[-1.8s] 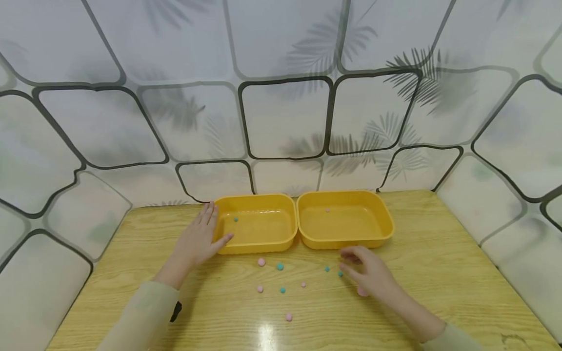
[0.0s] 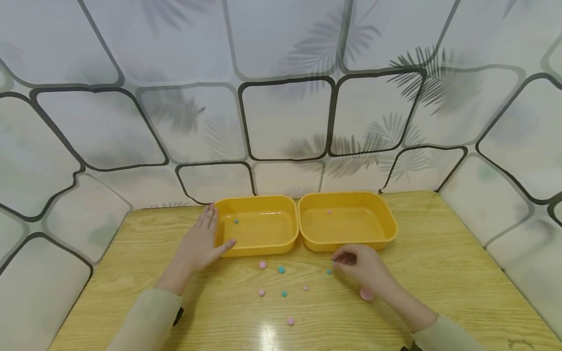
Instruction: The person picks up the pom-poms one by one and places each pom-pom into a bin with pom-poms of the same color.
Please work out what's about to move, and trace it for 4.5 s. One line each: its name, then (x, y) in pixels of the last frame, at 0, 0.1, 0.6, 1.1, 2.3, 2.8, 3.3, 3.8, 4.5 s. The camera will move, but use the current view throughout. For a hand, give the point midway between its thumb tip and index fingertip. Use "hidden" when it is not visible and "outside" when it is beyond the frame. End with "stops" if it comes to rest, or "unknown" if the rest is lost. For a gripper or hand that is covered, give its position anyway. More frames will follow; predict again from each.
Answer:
small teal pom-pom: (335, 263) (329, 259) (309, 239) (292, 221) (275, 230) stops
right hand: (332, 261) (328, 257) (309, 238) (291, 222) (280, 210) (282, 209) (293, 210) (308, 223) (331, 246)

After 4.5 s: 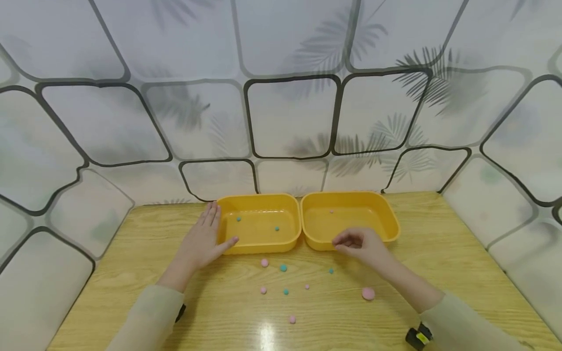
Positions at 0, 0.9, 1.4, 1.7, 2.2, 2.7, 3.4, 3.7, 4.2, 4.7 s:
small teal pom-pom: (331, 270) (331, 270) (331, 270) (331, 270) (332, 269) (334, 269) (325, 266) (315, 256) (300, 236) (289, 219)
right hand: (333, 245) (332, 265) (329, 269) (328, 270) (329, 272) (331, 270) (323, 266) (314, 256) (298, 237) (288, 218)

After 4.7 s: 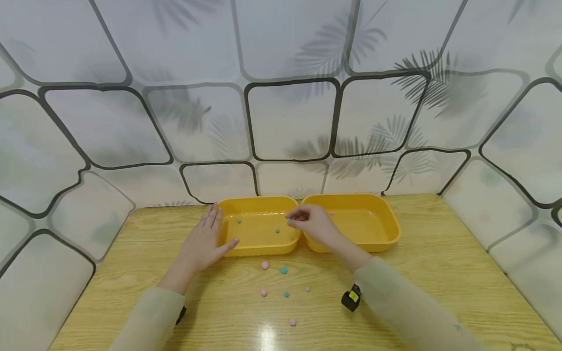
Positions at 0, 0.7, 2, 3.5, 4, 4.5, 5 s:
small teal pom-pom: (289, 220) (284, 205) (257, 214) stops
right hand: (288, 220) (282, 206) (281, 209) (291, 244) (293, 258) (288, 265) (284, 267)

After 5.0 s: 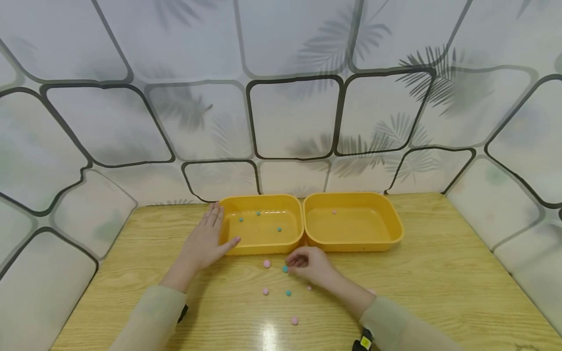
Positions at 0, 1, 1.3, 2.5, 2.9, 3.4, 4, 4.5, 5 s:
larger teal pom-pom: (285, 269) (286, 269) (286, 268) (279, 256) (279, 233) (277, 215) (277, 208) (280, 209) (261, 214)
right hand: (287, 266) (284, 270) (284, 270) (277, 257) (277, 234) (276, 216) (276, 208) stops

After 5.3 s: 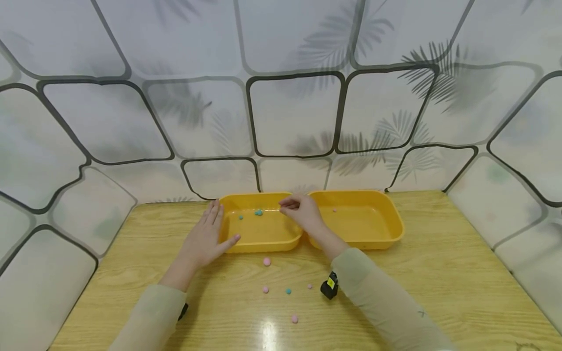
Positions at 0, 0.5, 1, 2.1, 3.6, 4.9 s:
right hand: (281, 207) (284, 210) (286, 220) (288, 256) (284, 288) (284, 286)

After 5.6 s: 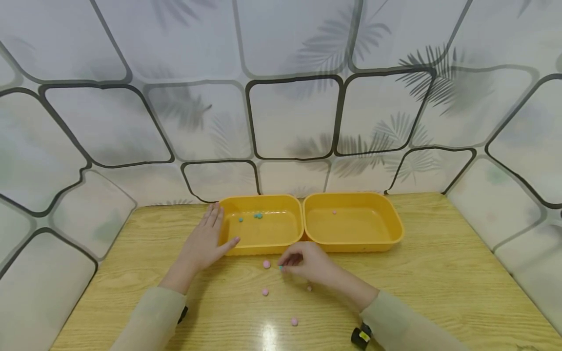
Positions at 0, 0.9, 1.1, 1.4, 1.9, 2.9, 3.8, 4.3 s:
small teal pom-pom: (282, 268) (277, 227) (278, 222) (280, 214) (282, 212) (263, 218) stops
right hand: (281, 269) (276, 228) (277, 222) (279, 214) (280, 212) (283, 209) (316, 198) (344, 198)

